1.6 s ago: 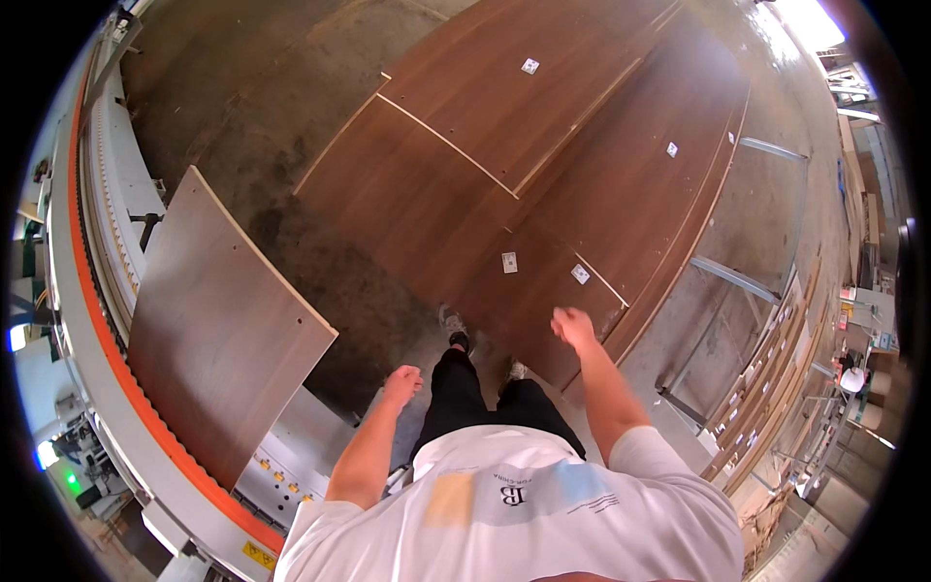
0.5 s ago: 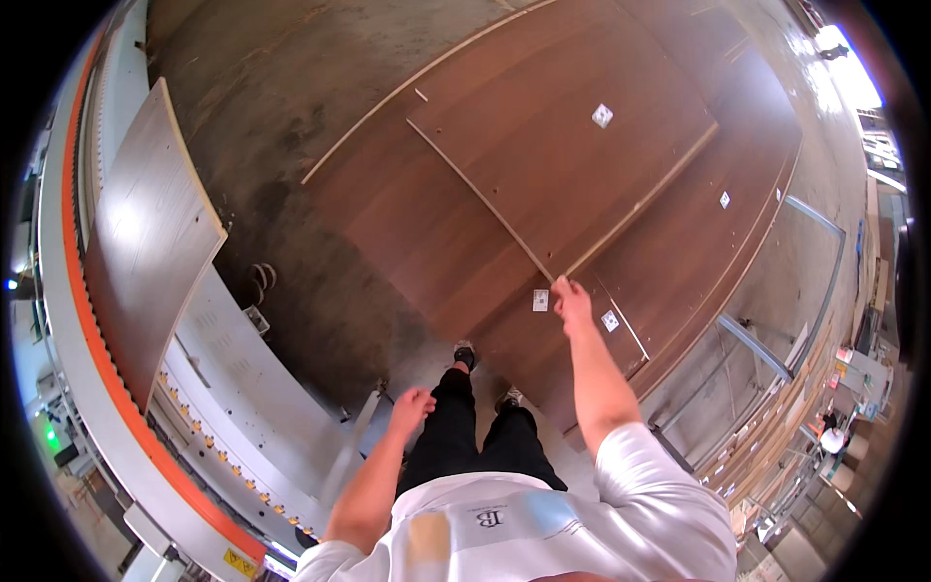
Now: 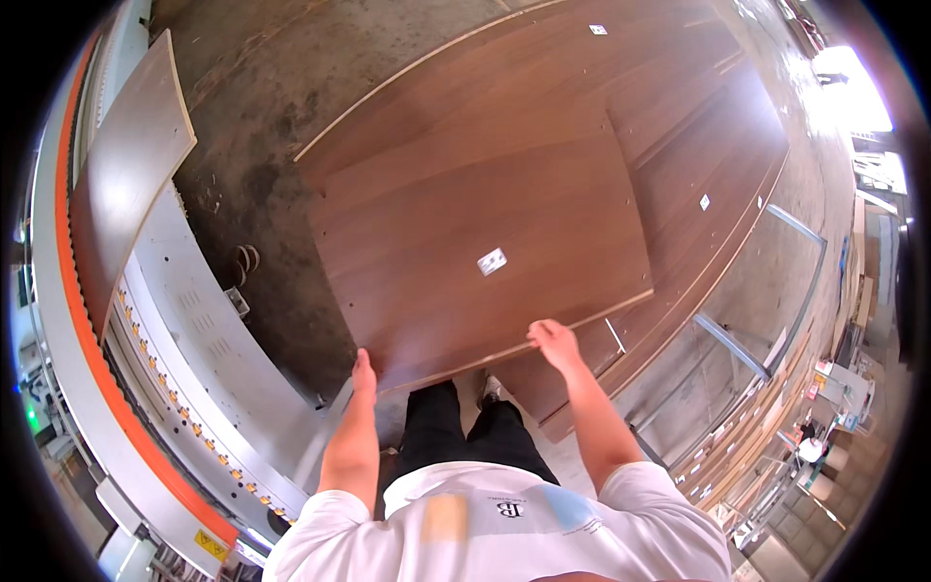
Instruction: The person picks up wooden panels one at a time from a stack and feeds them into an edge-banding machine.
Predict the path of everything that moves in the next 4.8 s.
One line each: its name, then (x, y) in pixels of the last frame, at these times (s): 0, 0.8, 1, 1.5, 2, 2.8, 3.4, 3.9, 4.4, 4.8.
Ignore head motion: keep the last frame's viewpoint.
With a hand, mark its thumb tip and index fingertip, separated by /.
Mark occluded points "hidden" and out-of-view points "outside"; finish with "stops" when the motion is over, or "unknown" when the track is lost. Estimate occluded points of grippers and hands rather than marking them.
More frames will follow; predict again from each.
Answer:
short wide brown notched panel: (480, 247) (475, 434) (465, 471) (422, 545) (391, 559) (364, 545) (318, 526) (167, 225) stops
left hand: (359, 348)/(368, 350) (354, 493)/(362, 492) (350, 529)/(358, 524) (362, 580)/(368, 570) outside (380, 581)/outside (353, 563)/(336, 564) (384, 547)/(366, 534) (385, 544)/(364, 530) (401, 546)/(380, 533)
right hand: (534, 326)/(533, 328) (653, 328)/(653, 332) (648, 357)/(646, 358) (606, 424)/(605, 415) (552, 493)/(550, 478) (518, 504)/(538, 473) (507, 481)/(517, 452) (585, 511)/(586, 508) (576, 504)/(576, 502) (571, 491)/(571, 485)

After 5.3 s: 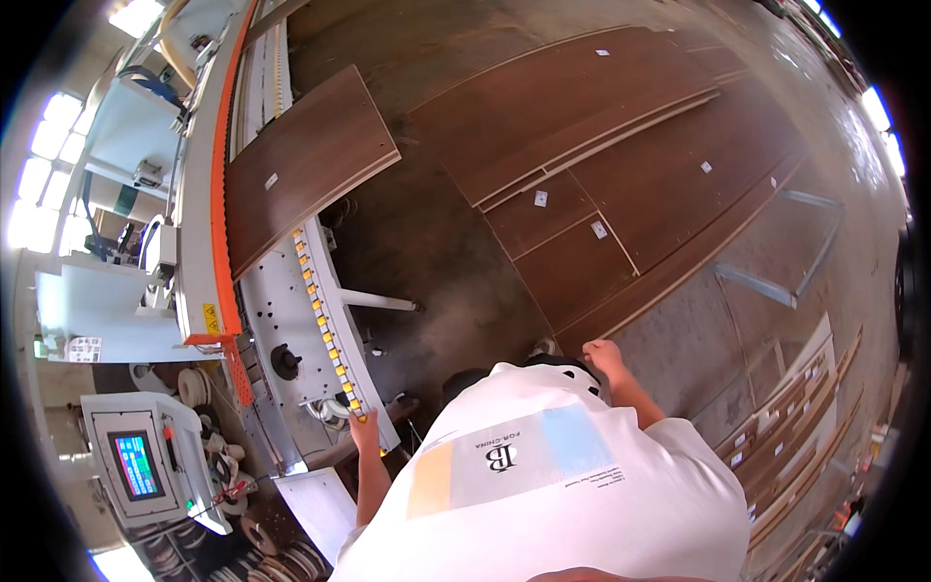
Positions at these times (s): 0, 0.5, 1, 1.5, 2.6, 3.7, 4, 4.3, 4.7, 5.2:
long wide brown notched panel: (550, 102) (550, 102) (550, 102) (559, 90) (597, 139) (643, 134) (605, 112) (574, 88) (537, 100) (579, 139)
left hand: (374, 409)/(360, 408) (406, 276)/(400, 268) (459, 200)/(460, 206) (471, 199)/(468, 210) (495, 250)/(493, 239) (546, 306)/(556, 265) (517, 281)/(519, 237) (488, 232)/(488, 200) (434, 193)/(436, 183) (476, 256)/(479, 250)
right hand: (586, 346)/(585, 352) (586, 324)/(586, 337) (572, 357)/(567, 366) (557, 357)/(553, 368) (582, 287)/(580, 297) (652, 271)/(666, 296) (549, 192)/(576, 205) (515, 189)/(523, 193) (561, 239)/(576, 241) (659, 254)/(657, 281)

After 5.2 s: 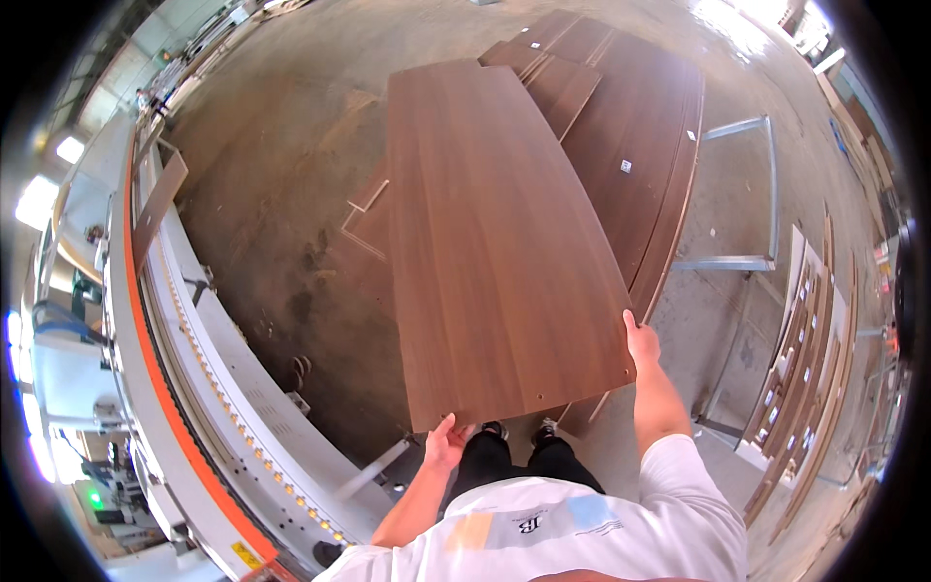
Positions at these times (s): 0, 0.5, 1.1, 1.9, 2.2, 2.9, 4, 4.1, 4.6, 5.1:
long wide brown notched panel: (495, 226) (527, 235) (558, 306) (462, 443) (447, 470) (444, 455) (461, 491) (461, 495) (458, 452) (413, 472)
left hand: (451, 415)/(451, 405) (506, 417)/(510, 416) (499, 495)/(499, 489) outside/(478, 578) outside outside outside outside unknown
right hand: (628, 312)/(635, 332) (652, 314)/(658, 332) (672, 417)/(670, 433) (551, 514)/(546, 508) (553, 463)/(550, 457) (577, 359)/(572, 370) (626, 457)/(612, 462) (624, 468)/(610, 472) (602, 487)/(595, 483) (560, 467)/(555, 461)

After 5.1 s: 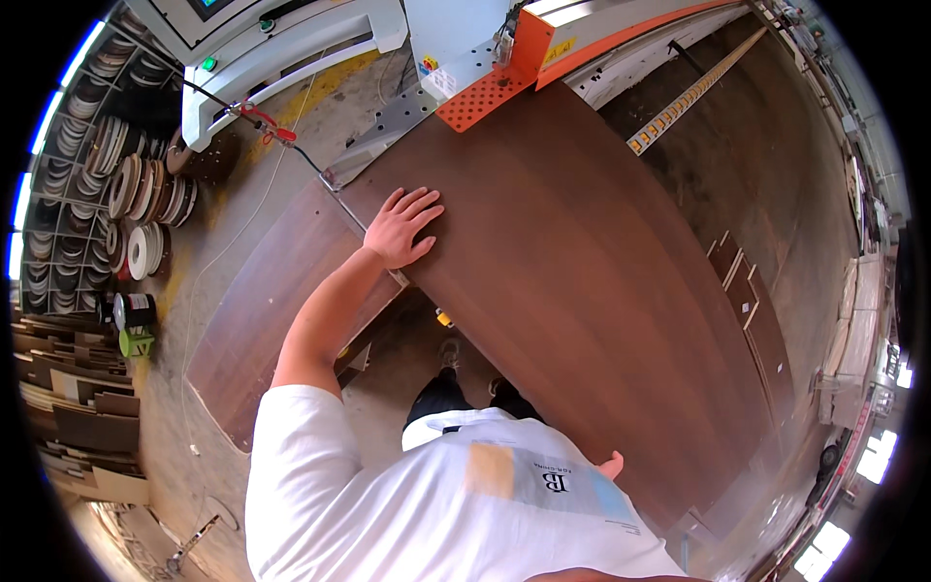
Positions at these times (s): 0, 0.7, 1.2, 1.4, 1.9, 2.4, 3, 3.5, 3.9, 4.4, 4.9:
long wide brown notched panel: (582, 284) (676, 290) (804, 140) stops
narrow brown notched panel: (747, 400) (747, 400) (747, 400) (747, 400) (747, 400) (747, 400) (747, 400) (747, 400) (747, 402) (739, 411) (716, 426)
left hand: (430, 239)/(440, 207) (504, 248)/(512, 218) (490, 283)/(479, 265) (499, 292)/(486, 270) (494, 298)/(487, 281) (492, 281)/(483, 266) (661, 348)/(672, 336) (692, 362)/(707, 351) (693, 364)/(711, 359) (672, 384)/(690, 371) (645, 432)/(649, 425)
right hand: (618, 448)/(609, 439) (587, 451)/(585, 448) (514, 480)/(516, 477) (536, 475)/(537, 472) (548, 469)/(542, 470) (565, 458)/(558, 454) (578, 458)/(573, 455) (544, 460)/(531, 458) (561, 459)/(552, 456) (557, 458)/(548, 457) (642, 420)/(630, 408)

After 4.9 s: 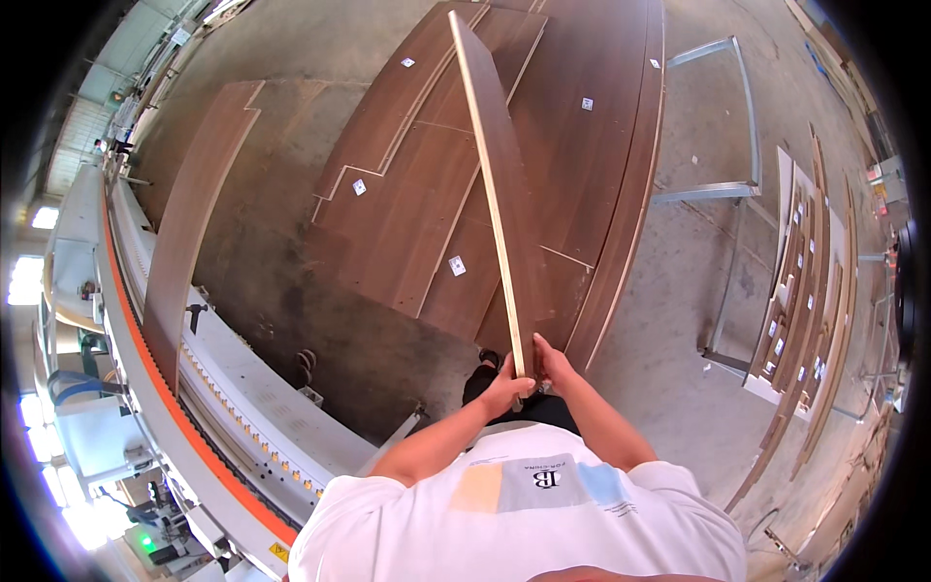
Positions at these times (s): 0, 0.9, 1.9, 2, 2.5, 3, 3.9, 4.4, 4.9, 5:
narrow brown notched panel: (505, 196) (545, 233) (446, 358) (441, 397) (454, 458) (433, 511) (390, 506) (335, 492) (286, 444) (286, 444)
left hand: (532, 382)/(530, 350) (508, 248)/(525, 255) (500, 402)/(494, 381) (508, 434)/(497, 412) (523, 467)/(516, 450) (469, 526)/(467, 535) (425, 515)/(426, 528) (381, 491)/(373, 504) (388, 451)/(390, 449) (390, 447)/(393, 444)
right hand: (531, 341)/(522, 358) (618, 417)/(626, 432) (673, 322)/(678, 322) (656, 302)/(664, 301) (588, 268)/(602, 259) (537, 317)/(563, 305) (466, 292)/(496, 276) (433, 289)/(429, 267) (611, 378)/(613, 372) (608, 380)/(611, 376)

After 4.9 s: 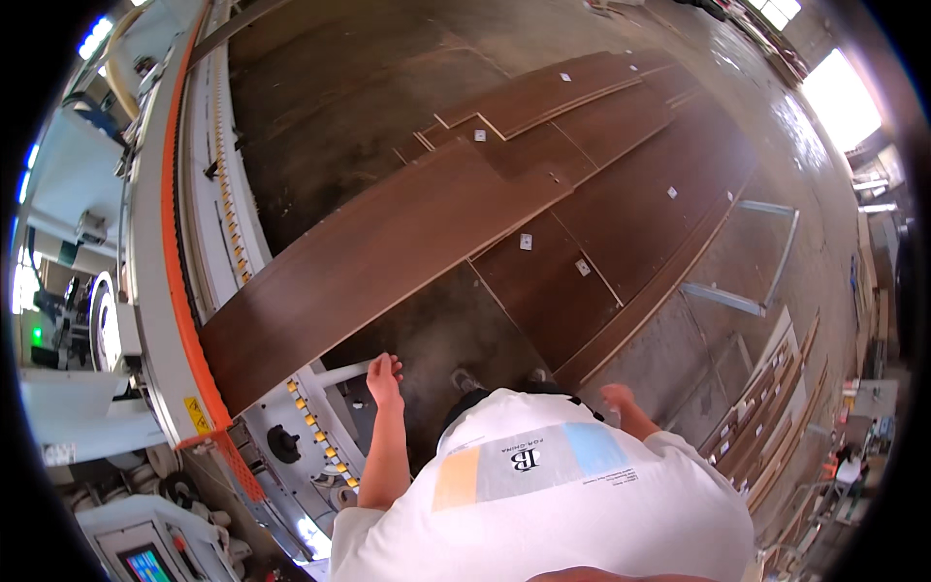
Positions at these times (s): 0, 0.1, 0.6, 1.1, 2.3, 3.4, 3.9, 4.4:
narrow brown notched panel: (541, 92) (541, 92) (541, 92) (541, 92) (542, 90) (572, 113) (599, 174) (616, 193)
left hand: (385, 355)/(387, 354) (389, 351)/(392, 352) (407, 325)/(406, 330) (422, 270)/(422, 275) (438, 127)/(433, 130) (487, 208)/(476, 199) (538, 273)/(540, 259) (510, 217)/(508, 215)
right hand: (599, 397)/(600, 393) (594, 397)/(595, 397) (564, 331)/(562, 340) (563, 305)/(558, 321) (507, 335)/(500, 344) (532, 238)/(531, 245) (566, 258)/(566, 269) (623, 276)/(622, 298)

